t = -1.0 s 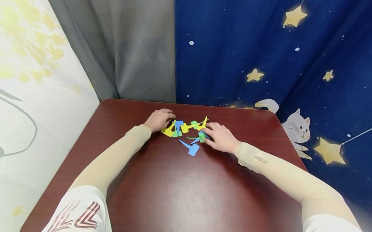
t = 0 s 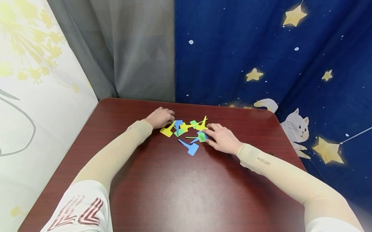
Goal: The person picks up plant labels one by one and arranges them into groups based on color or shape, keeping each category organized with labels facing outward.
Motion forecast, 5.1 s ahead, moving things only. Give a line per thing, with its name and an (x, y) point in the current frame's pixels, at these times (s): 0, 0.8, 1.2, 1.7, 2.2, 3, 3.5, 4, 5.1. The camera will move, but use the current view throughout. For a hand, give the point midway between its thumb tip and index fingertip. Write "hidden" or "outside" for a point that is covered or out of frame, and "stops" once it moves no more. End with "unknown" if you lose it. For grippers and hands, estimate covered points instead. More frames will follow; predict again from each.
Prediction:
green plant label: (178, 131) (179, 128) (180, 125) (172, 122) (158, 127) (134, 136) (122, 141) (125, 143) (125, 143)
left hand: (169, 123) (165, 121) (163, 118) (153, 121) (138, 134) (120, 149) (110, 154) unknown
right hand: (201, 136) (202, 133) (202, 133) (204, 132) (201, 129) (196, 133) (200, 134) stops

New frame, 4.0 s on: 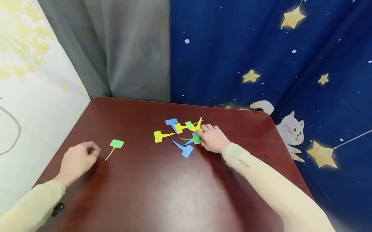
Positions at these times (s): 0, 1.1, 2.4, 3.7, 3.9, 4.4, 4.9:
green plant label: (196, 139) (196, 139) (195, 138) (195, 136) (194, 135) (188, 129) (175, 130)
right hand: (195, 137) (194, 137) (191, 139) (193, 136) (192, 134) (186, 128) (172, 129)

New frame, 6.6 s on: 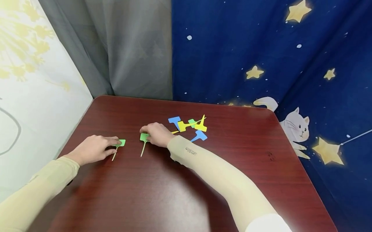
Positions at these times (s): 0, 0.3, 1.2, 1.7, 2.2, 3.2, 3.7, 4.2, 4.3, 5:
green plant label: (145, 139) (137, 141) (131, 144) (130, 144) (130, 144) (134, 143) stops
left hand: (114, 149) (114, 148) (114, 149) (117, 145) (117, 146) (118, 146) (127, 150) stops
right hand: (139, 136) (132, 139) (126, 144) (126, 145) (126, 144) (129, 138) (155, 126) (181, 120) (184, 120) (188, 124)

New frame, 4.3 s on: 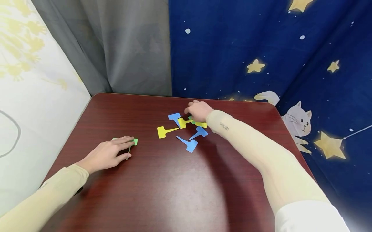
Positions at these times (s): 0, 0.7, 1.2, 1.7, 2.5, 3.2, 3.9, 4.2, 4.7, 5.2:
green plant label: (192, 119) (192, 118) (192, 118) (194, 117) (194, 105) (170, 115) (150, 131) (147, 136) (144, 142) (142, 143)
right hand: (184, 117) (188, 120) (189, 120) (191, 117) (189, 102) (167, 111) (146, 129) (143, 134) (141, 139) (139, 141)

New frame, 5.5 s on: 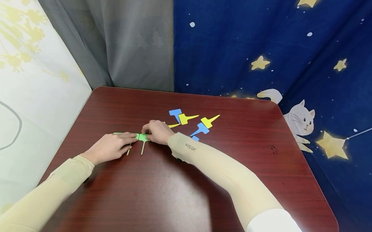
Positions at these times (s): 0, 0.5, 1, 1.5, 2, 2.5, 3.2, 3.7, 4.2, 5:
yellow plant label: (172, 126) (172, 126) (172, 126) (172, 126) (164, 126) stops
left hand: (129, 144) (130, 142) (138, 145) (141, 146) (142, 147) (142, 148) (143, 147) stops
right hand: (140, 137) (143, 131) (155, 124) (155, 127) (156, 129) (157, 128) (157, 129) (157, 128) (157, 123) (158, 122)

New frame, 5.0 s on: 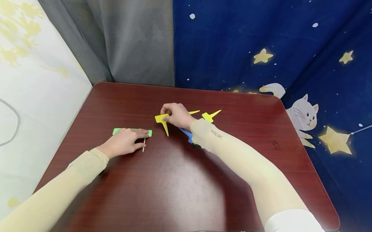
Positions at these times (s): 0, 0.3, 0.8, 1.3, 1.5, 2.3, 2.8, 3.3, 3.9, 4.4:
yellow plant label: (162, 121) (161, 123) (160, 130) (158, 134) (158, 135) (158, 135) (161, 135) stops
yellow plant label: (192, 112) (192, 112) (192, 112) (192, 112) (192, 112) (192, 112) (192, 112) (192, 112) (192, 112) (182, 113)
left hand: (144, 141) (144, 141) (143, 140) (143, 140) (143, 141) (144, 140) (147, 138) (153, 140) (158, 140) (158, 140)
right hand: (159, 117) (159, 120) (158, 127) (157, 131) (157, 132) (156, 132) (157, 130) (168, 121) (177, 112) (179, 115)

